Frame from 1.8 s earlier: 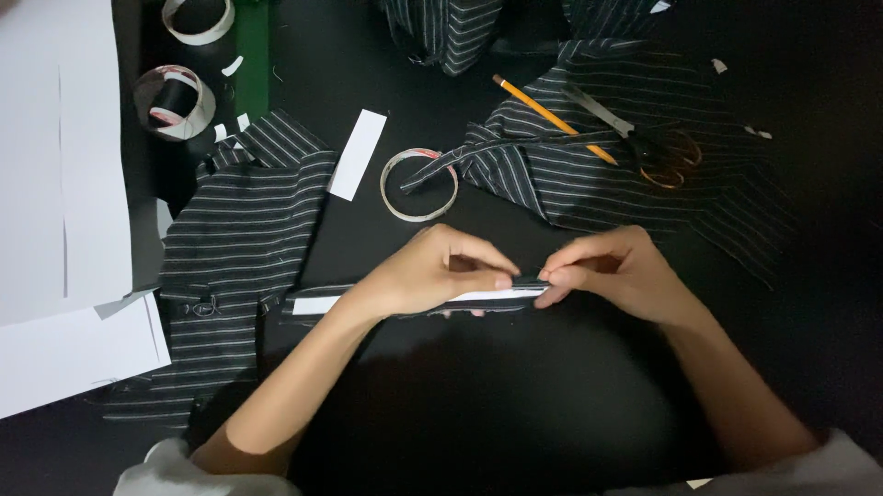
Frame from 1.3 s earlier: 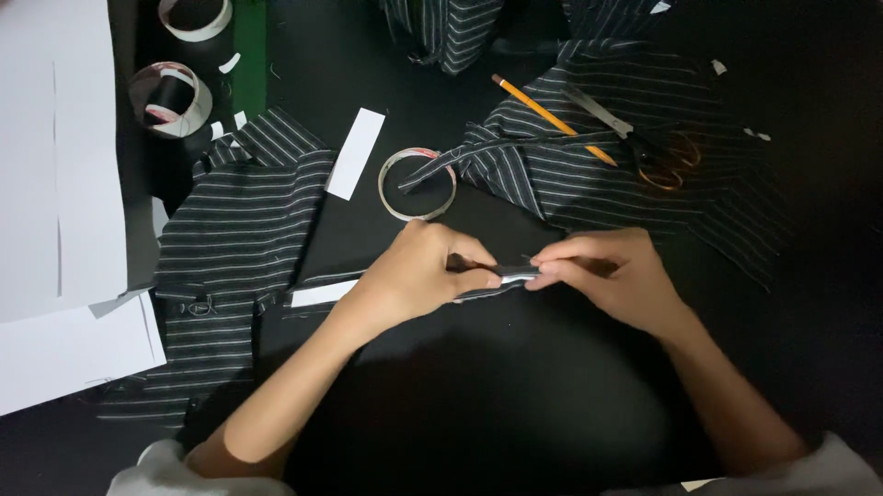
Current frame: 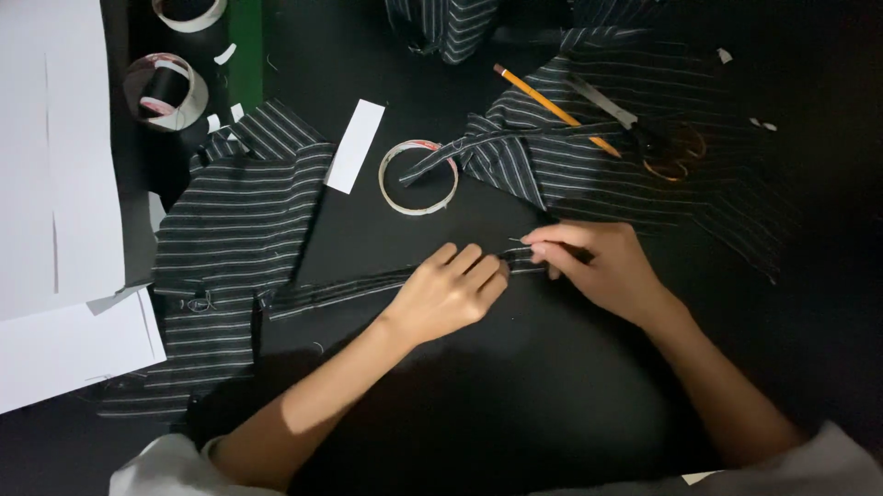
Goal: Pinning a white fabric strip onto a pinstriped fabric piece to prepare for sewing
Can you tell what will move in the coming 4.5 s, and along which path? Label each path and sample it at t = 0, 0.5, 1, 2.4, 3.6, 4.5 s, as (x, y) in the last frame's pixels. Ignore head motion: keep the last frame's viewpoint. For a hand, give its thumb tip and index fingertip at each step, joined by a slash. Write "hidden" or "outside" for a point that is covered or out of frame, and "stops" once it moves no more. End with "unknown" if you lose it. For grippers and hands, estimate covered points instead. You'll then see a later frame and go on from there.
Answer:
pinstriped fabric strip with white lining: (428, 277) (422, 271) (420, 270) (424, 269) (435, 263) (442, 289)
sewing needle: (520, 241) (516, 261) (509, 263) (506, 270) (518, 262) hidden
left hand: (502, 269)/(491, 280) (491, 264)/(472, 279) (491, 265)/(470, 278) (499, 259)/(482, 275) (508, 257)/(485, 274) (500, 272)/(503, 275)
right hand: (540, 246)/(527, 240) (533, 255)/(529, 264) (528, 256)/(517, 263) (514, 261)/(511, 270) (534, 249)/(526, 251) (521, 268)/(517, 272)

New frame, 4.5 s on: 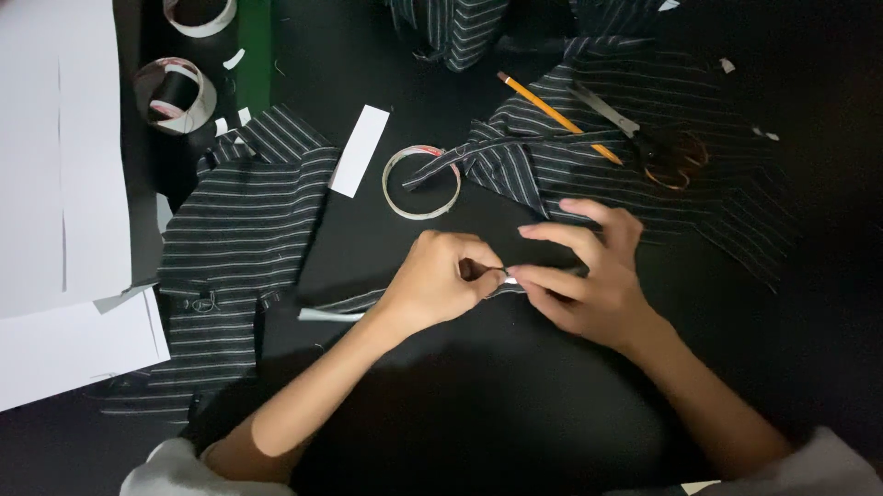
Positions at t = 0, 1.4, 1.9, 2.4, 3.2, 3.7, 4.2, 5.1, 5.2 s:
pinstriped fabric strip with white lining: (441, 289) (423, 293) (433, 300) (445, 293) (453, 266) (469, 266) (446, 311) (436, 304) (436, 302)
left hand: (499, 274)/(502, 277) (480, 270)/(487, 270) (491, 289)/(496, 286) (481, 294)/(488, 293) (419, 275)/(432, 273) (330, 264)/(335, 266) (500, 295)/(498, 319) (489, 293)/(494, 305) (489, 292)/(494, 305)
right hand: (520, 270)/(516, 273) (706, 173)/(693, 179) (520, 294)/(515, 298) (530, 290)/(524, 296) (566, 268)/(553, 267) (576, 269)/(563, 269) (533, 301)/(527, 306) (521, 297)/(526, 303) (523, 301)/(528, 314)

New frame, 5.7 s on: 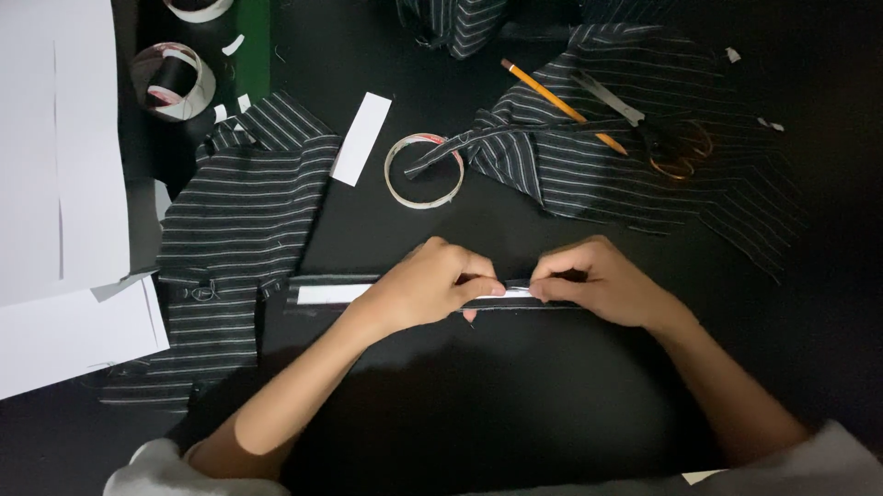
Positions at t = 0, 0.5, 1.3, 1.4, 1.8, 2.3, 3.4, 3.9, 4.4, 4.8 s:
pinstriped fabric strip with white lining: (441, 292) (444, 291) (439, 265) (440, 266) (440, 267) (440, 267) (446, 287) (431, 274) stops
sewing needle: hidden hidden (504, 261) (507, 268) (509, 255) (509, 260) hidden (787, 119) hidden hidden
left hand: (495, 284)/(493, 304) (495, 284)/(489, 300) (479, 244)/(482, 253) (482, 247)/(487, 253) (487, 247)/(492, 253) (488, 255)/(491, 261) (497, 275)/(494, 283) (481, 253)/(476, 272) stops
right hand: (532, 290)/(536, 304) (528, 286)/(542, 303) (507, 269)/(520, 279) (506, 270)/(519, 279) (512, 269)/(520, 275) (510, 268)/(516, 275) (722, 143)/(724, 154) (788, 127)/(785, 133) (850, 133)/(843, 134) (730, 157)/(722, 131)

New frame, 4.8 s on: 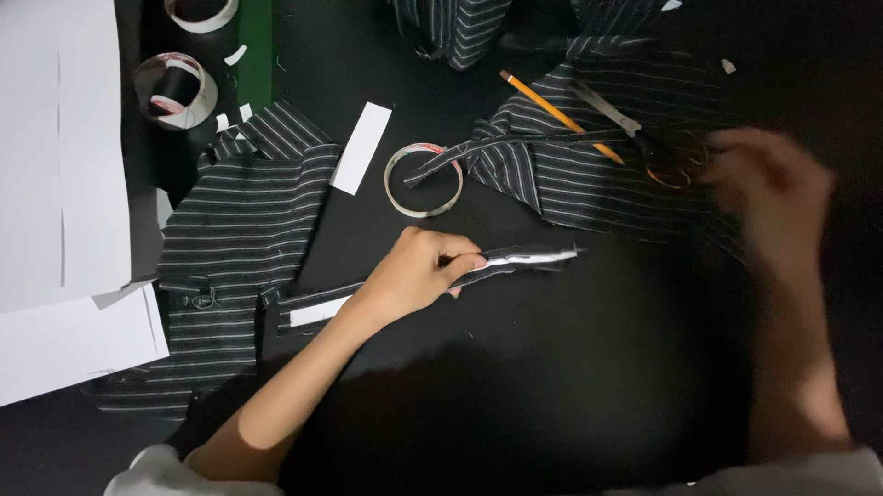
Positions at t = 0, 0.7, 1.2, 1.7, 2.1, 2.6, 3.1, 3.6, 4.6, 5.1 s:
pinstriped fabric strip with white lining: (430, 278) (434, 286) (436, 281) (436, 263) (439, 281) (444, 270) (447, 276) (453, 294) (398, 278) (410, 269)
left hand: (481, 259)/(479, 277) (487, 262)/(493, 276) (483, 258)/(490, 271) (473, 239)/(479, 248) (471, 251)/(483, 262) (458, 239)/(467, 253) (461, 245)/(465, 258) (457, 277)/(453, 290) (457, 274)/(464, 289) (472, 265)/(478, 278)
right hand: (727, 165)/(719, 139) (538, 280)/(531, 280) (565, 283)/(568, 287) (621, 231)/(614, 235) (611, 235)/(599, 235) (616, 234)/(595, 224) (623, 249)/(605, 239) (592, 237)/(589, 240) (845, 139)/(853, 158) (682, 164)/(683, 174)

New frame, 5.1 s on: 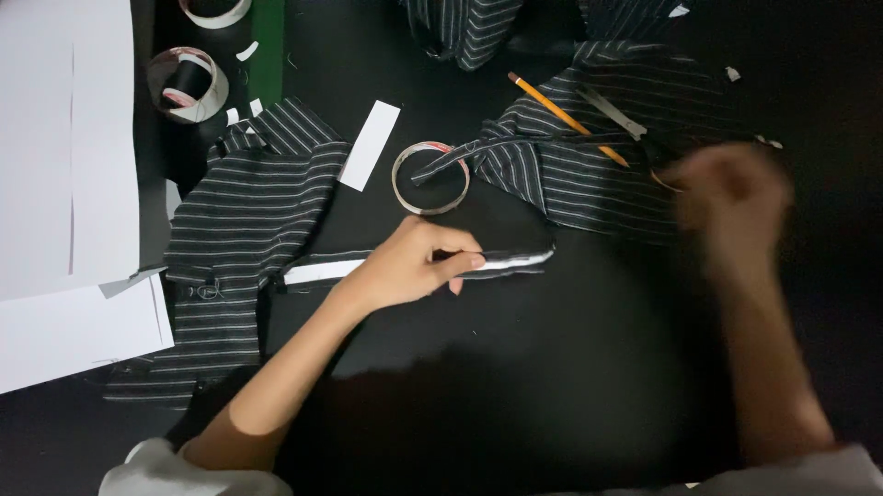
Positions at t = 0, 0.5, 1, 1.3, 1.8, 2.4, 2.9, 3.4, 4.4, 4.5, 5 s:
pinstriped fabric strip with white lining: (417, 265) (440, 282) (440, 256) (447, 252) (467, 251) (457, 252) (453, 272) (450, 267) (455, 253) stops
sewing needle: hidden hidden (575, 228) (522, 251) (543, 261) (533, 253) (516, 254) (520, 251) (514, 255) stops
left hand: (478, 262)/(484, 275) (496, 283)/(499, 277) (484, 253)/(486, 252) (490, 254)/(485, 245) (493, 253)/(504, 245) (486, 242)/(483, 247) (482, 279)/(485, 264) (485, 253)/(469, 266) (486, 253)/(483, 255) (484, 252)/(481, 256) (480, 250)/(485, 253)
right hand: (686, 167)/(688, 177) (528, 275)/(525, 271) (570, 234)/(573, 233) (536, 249)/(536, 243) (557, 269)/(554, 265) (549, 252)/(548, 245) (530, 255)/(528, 253) (531, 255)/(526, 249) (541, 259)/(526, 250) stops

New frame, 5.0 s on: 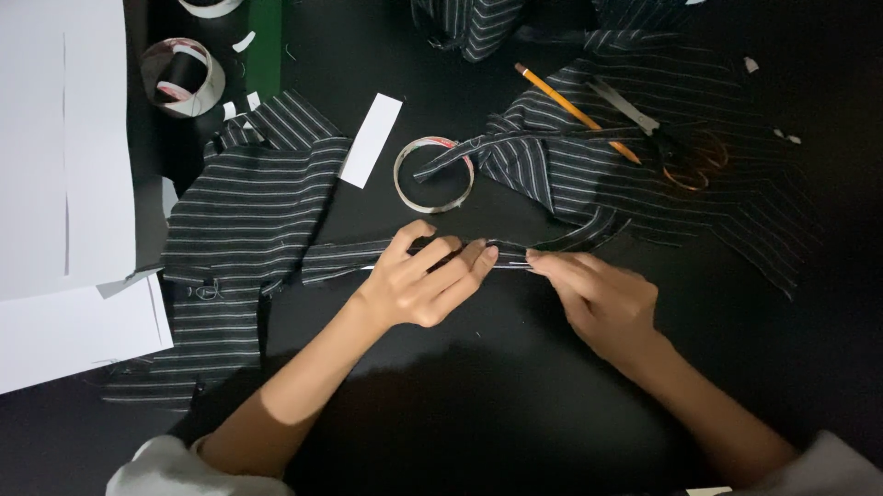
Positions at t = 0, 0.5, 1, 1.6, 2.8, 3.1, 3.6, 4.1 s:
pinstriped fabric strip with white lining: (461, 255) (461, 260) (458, 266) (458, 284) (437, 284) (443, 284) (433, 282) (430, 281)
sewing needle: (520, 262) (510, 272) (507, 273) (513, 276) hidden hidden hidden hidden
left hand: (484, 254)/(490, 256) (489, 264)/(493, 265) (490, 260)/(490, 263) (509, 266)/(505, 268) (487, 273)/(489, 273) (487, 274)/(489, 276) (483, 273)/(479, 277) (470, 270)/(469, 268)
right hand: (549, 266)/(533, 259) (538, 271)/(515, 271) (526, 265)/(518, 257) (515, 267)/(509, 264) (759, 181)/(766, 170) (562, 250)/(554, 250) (645, 215)/(640, 205) (847, 200)/(840, 198)

